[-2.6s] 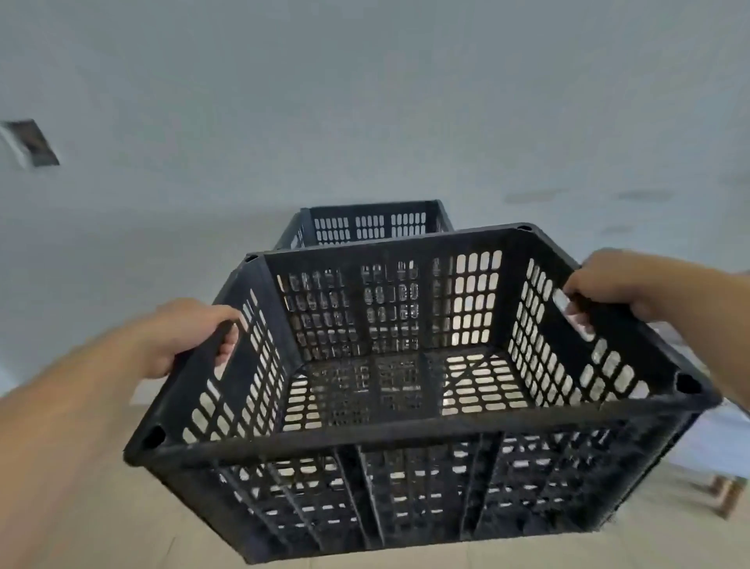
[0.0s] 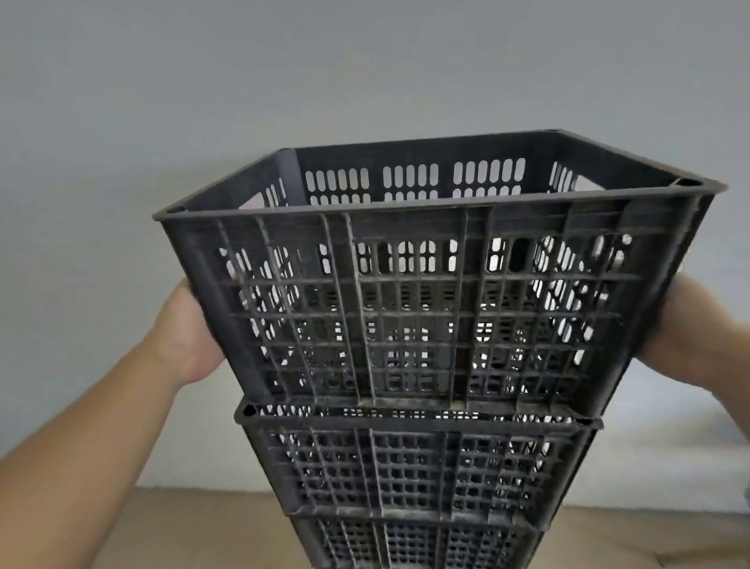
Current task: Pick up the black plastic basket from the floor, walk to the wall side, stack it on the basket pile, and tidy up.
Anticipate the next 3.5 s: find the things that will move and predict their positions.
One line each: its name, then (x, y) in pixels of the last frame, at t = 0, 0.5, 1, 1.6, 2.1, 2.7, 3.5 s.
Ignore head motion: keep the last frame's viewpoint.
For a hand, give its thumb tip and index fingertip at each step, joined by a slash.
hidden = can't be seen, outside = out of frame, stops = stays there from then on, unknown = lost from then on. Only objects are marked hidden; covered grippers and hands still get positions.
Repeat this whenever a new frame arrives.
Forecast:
black plastic basket: hidden hidden (418, 288) (409, 293) (409, 297) (391, 304) (409, 289)

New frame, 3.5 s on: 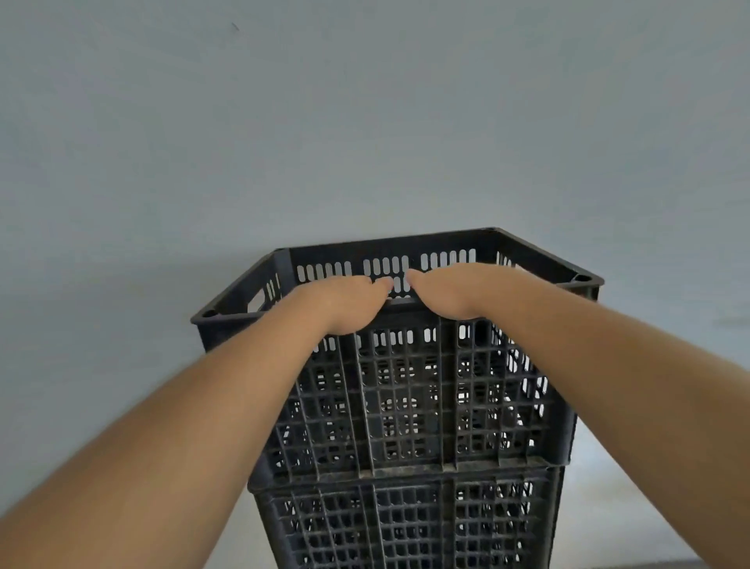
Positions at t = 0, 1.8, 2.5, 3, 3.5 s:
black plastic basket: (401, 358) (400, 358) (397, 347) (385, 343) (384, 352)
left hand: (369, 293)/(381, 275) (305, 275)/(301, 262) (312, 269)/(302, 262) (363, 243)/(365, 224) (362, 254)/(374, 231)

